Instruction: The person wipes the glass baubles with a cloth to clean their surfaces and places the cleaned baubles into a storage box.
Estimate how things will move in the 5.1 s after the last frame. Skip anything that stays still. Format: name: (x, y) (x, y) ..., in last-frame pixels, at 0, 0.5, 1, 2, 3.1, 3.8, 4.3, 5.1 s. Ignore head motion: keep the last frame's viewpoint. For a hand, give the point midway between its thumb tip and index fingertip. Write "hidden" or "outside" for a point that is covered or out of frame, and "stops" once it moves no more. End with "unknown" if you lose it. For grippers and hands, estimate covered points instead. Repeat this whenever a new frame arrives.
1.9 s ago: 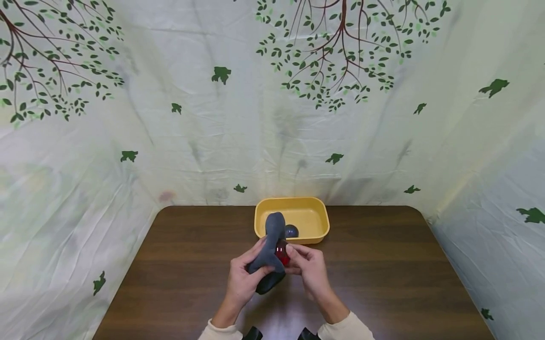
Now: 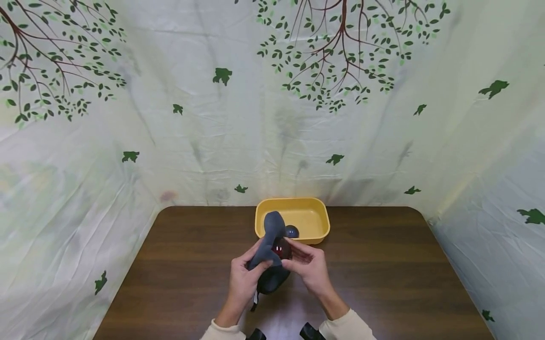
dark gray cleaning cloth: (268, 255) (269, 257) (269, 256) (263, 253) (236, 247) (235, 258) (236, 261) (236, 264)
red glass bauble: (282, 252) (281, 250) (287, 251) (306, 225) (314, 225) (312, 227) (312, 226) (290, 215)
left hand: (262, 248) (262, 247) (262, 246) (252, 248) (235, 253) (241, 261) (246, 264) (248, 269)
right hand: (275, 250) (273, 256) (278, 250) (302, 221) stops

